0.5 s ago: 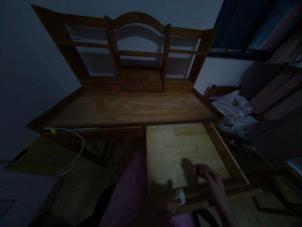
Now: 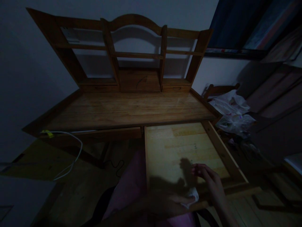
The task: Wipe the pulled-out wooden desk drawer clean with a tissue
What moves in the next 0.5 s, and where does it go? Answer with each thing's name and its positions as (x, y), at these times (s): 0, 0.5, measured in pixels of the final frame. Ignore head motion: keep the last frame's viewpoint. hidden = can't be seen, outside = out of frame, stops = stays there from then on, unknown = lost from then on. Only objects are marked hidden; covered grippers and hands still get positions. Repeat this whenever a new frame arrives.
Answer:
white tissue: (190, 199) (201, 201)

